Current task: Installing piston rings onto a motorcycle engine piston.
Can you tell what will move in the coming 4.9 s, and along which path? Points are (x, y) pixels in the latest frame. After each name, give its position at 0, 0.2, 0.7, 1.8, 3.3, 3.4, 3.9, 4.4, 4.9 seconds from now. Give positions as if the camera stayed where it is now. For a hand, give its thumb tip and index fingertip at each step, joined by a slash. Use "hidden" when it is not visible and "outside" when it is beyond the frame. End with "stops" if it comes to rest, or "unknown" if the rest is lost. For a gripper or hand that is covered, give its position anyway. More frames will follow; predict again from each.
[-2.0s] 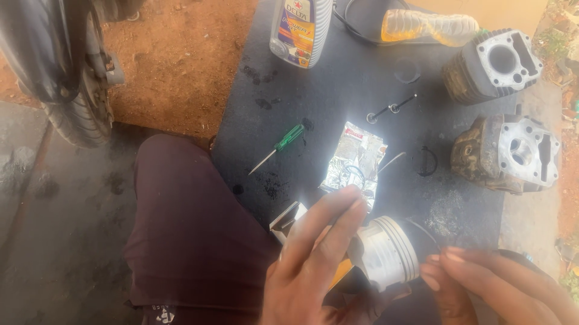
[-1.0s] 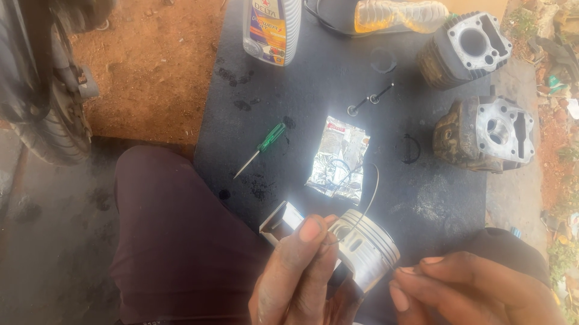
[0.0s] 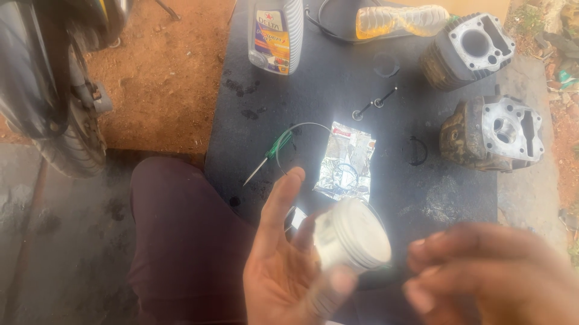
silver engine piston: (351, 237) (349, 230) (358, 235) (361, 252) (372, 274) (373, 274) (353, 324) outside outside
thin dark piston ring: hidden hidden (362, 231) (366, 253) (371, 271) (373, 270) hidden hidden hidden
thin silver piston ring: (306, 152) (316, 149) (323, 147) (340, 151) (362, 172) (367, 174) (382, 241) (353, 263) (370, 298)
left hand: (351, 275)/(299, 182) (334, 255)/(306, 175) (358, 265)/(309, 172) (360, 277)/(318, 177) (370, 309)/(332, 187) (369, 313)/(333, 189) outside/(347, 247) outside/(331, 274) outside/(343, 301)
right hand: (445, 280)/(455, 256) (434, 223)/(433, 202) (393, 215)/(394, 196) (401, 234)/(412, 217) (398, 250)/(417, 231) (405, 253)/(414, 232) (391, 303)/(390, 285) (465, 309)/(452, 295) outside

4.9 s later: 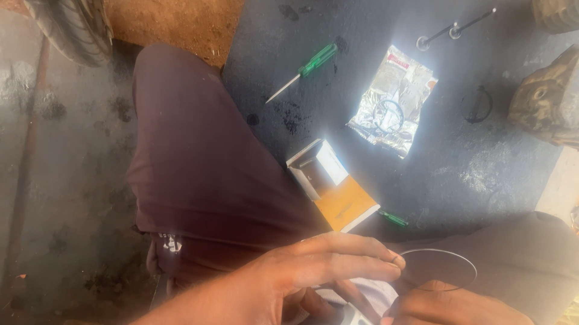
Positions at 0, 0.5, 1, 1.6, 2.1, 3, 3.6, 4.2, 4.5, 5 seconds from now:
silver engine piston: (356, 319) (348, 316) (343, 313) (342, 309) (343, 312) (354, 313) (351, 314) (349, 313) (369, 310) (400, 317)
thin silver piston ring: (437, 270) (414, 275) (406, 244) (406, 240) (407, 240) (394, 233) (393, 241) (394, 239) (412, 231) (465, 284)
left hand: outside/(392, 264) outside/(389, 260) outside/(384, 251) outside/(385, 249) outside/(384, 251) outside/(373, 241) outside/(375, 248) outside/(375, 247) outside/(382, 249) outside/(388, 310)
right hand: outside/(403, 313) outside/(392, 311) outside/(463, 308) outside/(428, 312) outside/(422, 308) outside/(377, 314) outside/(386, 304) outside/(391, 314) (422, 309)/(405, 283) (437, 299)/(418, 280)

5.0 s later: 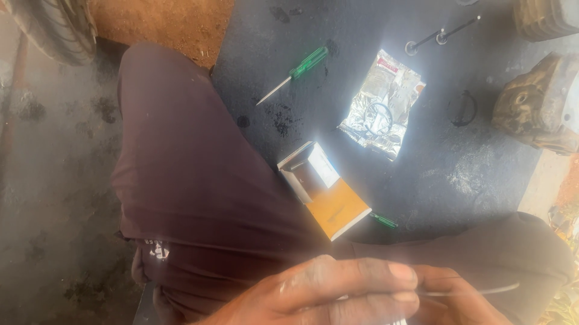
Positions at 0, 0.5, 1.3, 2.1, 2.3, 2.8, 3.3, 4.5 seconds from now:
silver engine piston: (396, 321) (378, 305) (364, 291) (364, 289) (364, 286) (362, 295) (355, 275) outside
thin silver piston ring: (469, 290) (397, 209) (353, 212) (345, 225) (344, 211) (380, 213) (382, 143) hidden
left hand: outside/(392, 317) (368, 324)/(369, 226) (358, 295)/(340, 223) (353, 284)/(334, 241) (359, 296)/(332, 229) (354, 312)/(362, 227) (338, 283)/(354, 245) outside/(403, 308)
right hand: (428, 301)/(410, 282) (430, 319)/(424, 294) (408, 307)/(397, 278) (388, 305)/(392, 262) (400, 304)/(401, 266) (409, 234)/(406, 214) (386, 153)/(397, 154) outside/(431, 324)

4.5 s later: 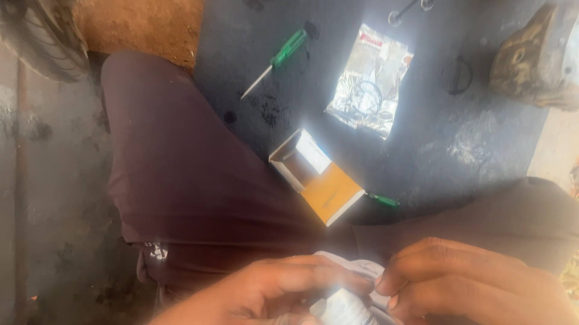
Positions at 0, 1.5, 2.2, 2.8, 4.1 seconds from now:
silver engine piston: (346, 310) (347, 287) (339, 278) (340, 273) (351, 275)
left hand: (320, 318)/(374, 289) (329, 272)/(342, 261) (323, 247)/(337, 264) (332, 254)/(328, 266) (327, 292)/(326, 256)
right hand: (408, 319)/(408, 303) (380, 302)/(379, 265) (375, 297)/(376, 258) (377, 287)/(371, 241) (402, 280)/(396, 256)

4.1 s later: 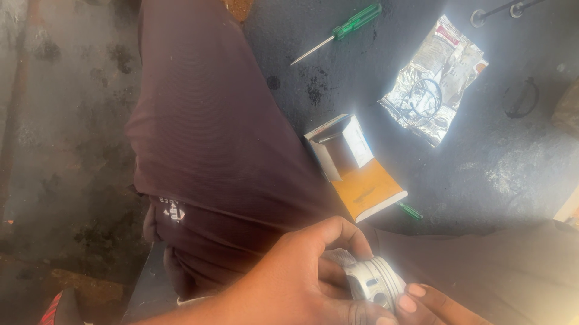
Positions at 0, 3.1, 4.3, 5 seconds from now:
silver engine piston: (375, 284) outside (383, 302) (386, 311)
left hand: (379, 306)/(368, 264) outside outside/(403, 281) outside/(413, 282)
right hand: (415, 296)/(411, 271) outside outside/(403, 318) outside/(425, 316)

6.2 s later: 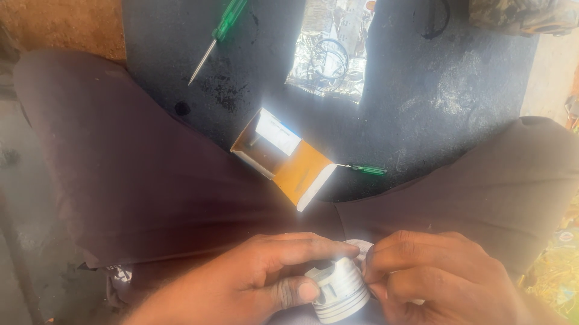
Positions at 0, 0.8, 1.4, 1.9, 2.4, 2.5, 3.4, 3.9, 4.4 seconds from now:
silver engine piston: (337, 290) (343, 293) (357, 309) (358, 305) (348, 306) (349, 306) (335, 267) (319, 244) (291, 241)
left hand: (323, 294)/(358, 255) (323, 294)/(360, 266) (342, 322)/(377, 305) outside outside outside (317, 282)/(337, 220) (294, 239)/(315, 215) (269, 223)/(291, 217)
right hand: (369, 286)/(400, 290) (378, 284)/(407, 285) outside/(407, 320) outside outside/(403, 322) outside/(405, 322) (350, 301)/(356, 241) (322, 281)/(332, 217) (369, 178)/(359, 159)

